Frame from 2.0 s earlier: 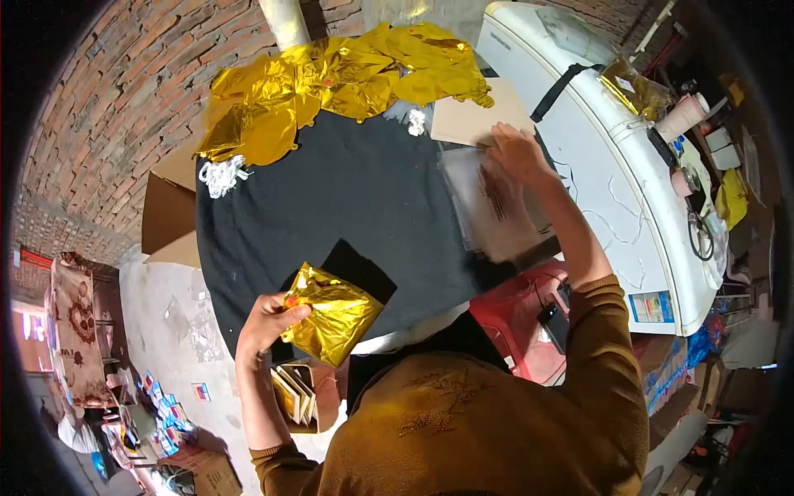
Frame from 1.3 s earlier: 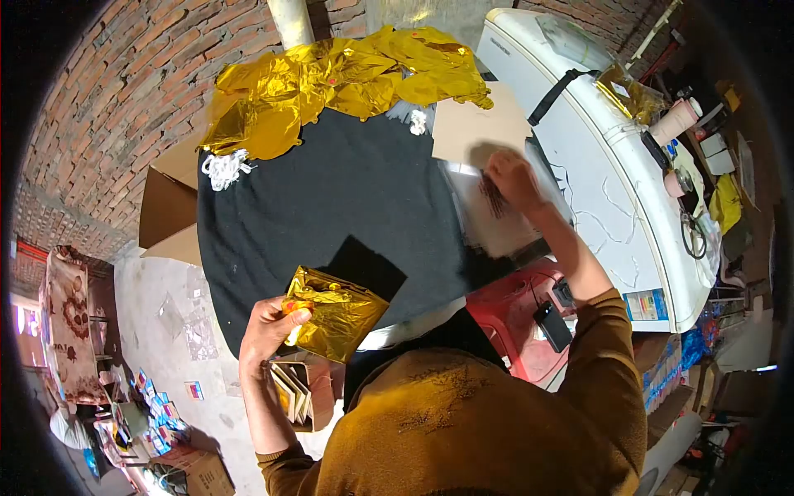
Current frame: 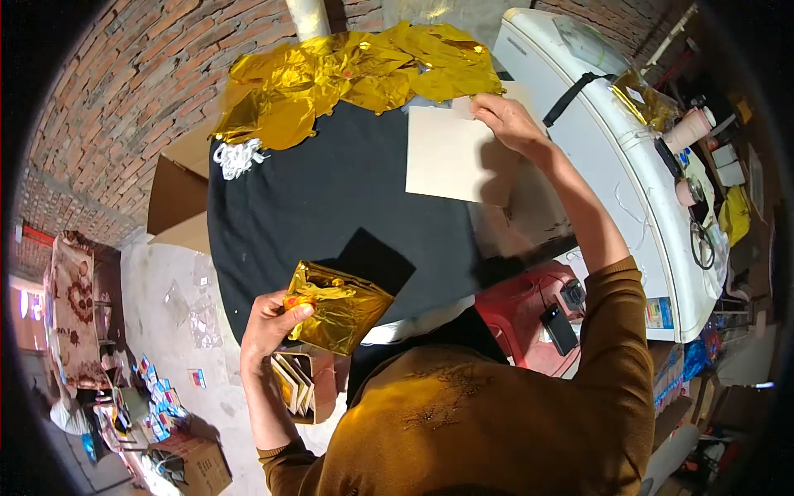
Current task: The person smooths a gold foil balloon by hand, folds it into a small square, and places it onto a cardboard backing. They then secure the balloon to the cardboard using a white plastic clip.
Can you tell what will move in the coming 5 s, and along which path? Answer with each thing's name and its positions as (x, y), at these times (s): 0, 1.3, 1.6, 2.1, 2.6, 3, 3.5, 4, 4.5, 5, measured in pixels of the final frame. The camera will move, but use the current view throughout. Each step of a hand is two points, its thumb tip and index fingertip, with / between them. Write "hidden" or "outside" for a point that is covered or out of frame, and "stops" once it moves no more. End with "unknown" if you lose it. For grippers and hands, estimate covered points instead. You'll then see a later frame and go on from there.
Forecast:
folded gold foil balloon: (337, 308) (280, 316) (278, 319) (281, 321) (287, 313) (298, 310) (303, 291) (273, 294) (273, 281) (283, 235)
beige cardboard backing sheet: (459, 155) (361, 226) (365, 241) (365, 267) (364, 285) (364, 285) (364, 285) (364, 266) (363, 272) (348, 248)
beige cardboard backing sheet: hidden hidden (366, 236) (363, 248) (366, 247) (369, 240) (502, 134) (494, 133) stops
left hand: (311, 308)/(314, 299) (253, 330)/(251, 318) (252, 333)/(250, 320) (256, 334)/(255, 323) (261, 326)/(260, 311) (275, 321)/(275, 313) (277, 302)/(278, 292) (250, 305)/(248, 290) (249, 292)/(250, 286) (260, 244)/(264, 239)
right hand: (476, 110)/(479, 113) (371, 236)/(344, 187) (371, 233)/(357, 182) (385, 268)/(364, 227) (388, 224)/(378, 194) (384, 198)/(388, 187) (521, 97)/(523, 96) (409, 318)/(382, 276) (383, 323)/(364, 286) (371, 285)/(358, 275)

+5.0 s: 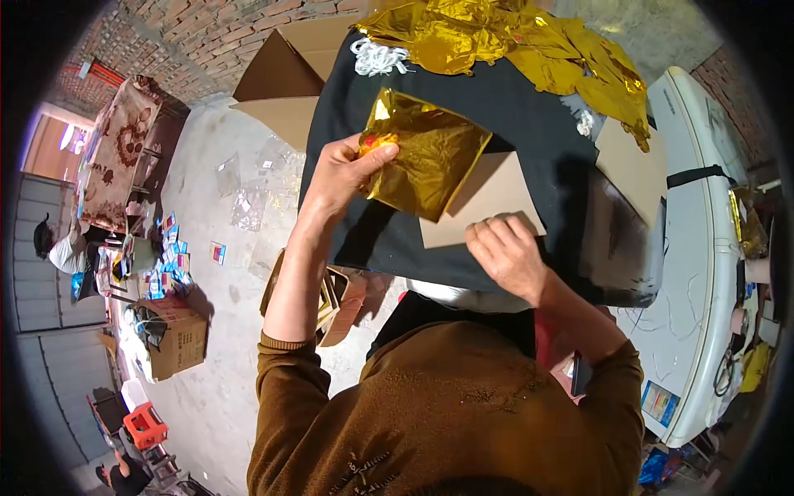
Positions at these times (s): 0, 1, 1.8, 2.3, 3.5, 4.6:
folded gold foil balloon: (422, 154) (480, 178) (474, 178) (472, 180) (477, 188) (478, 188)
left hand: (393, 150)/(395, 148) (470, 213)/(473, 205) (473, 207)/(478, 198) (474, 212)/(478, 199) (488, 208)/(480, 160) (492, 218)/(483, 170)
right hand: (480, 247)/(474, 231) (505, 164)/(500, 166) (489, 193)/(486, 154) unknown

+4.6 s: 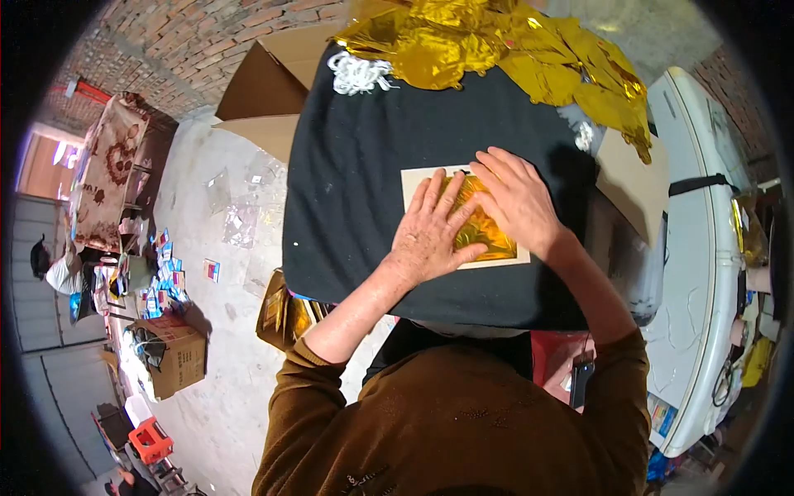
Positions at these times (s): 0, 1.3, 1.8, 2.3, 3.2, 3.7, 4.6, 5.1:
small white ring-shaped clip: hidden (520, 169) (528, 198) (504, 147) (452, 165) (457, 171) hidden hidden
right hand: (482, 194)/(478, 166) (527, 163)/(522, 157) (534, 193)/(535, 188) (505, 135)/(503, 131) (460, 152)/(462, 161) (467, 147)/(452, 147) (466, 172)/(459, 176) (433, 160)/(440, 175)

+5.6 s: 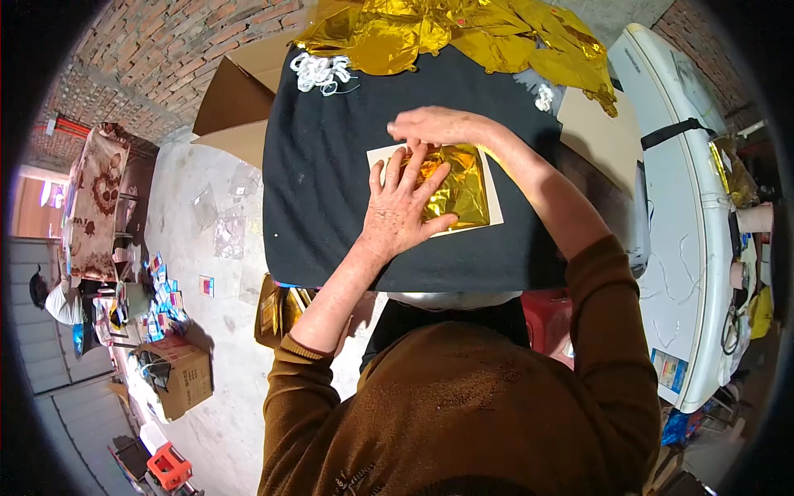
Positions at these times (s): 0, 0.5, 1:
right hand: (388, 128)/(396, 139) (391, 138)/(398, 143) (413, 116)/(412, 118)

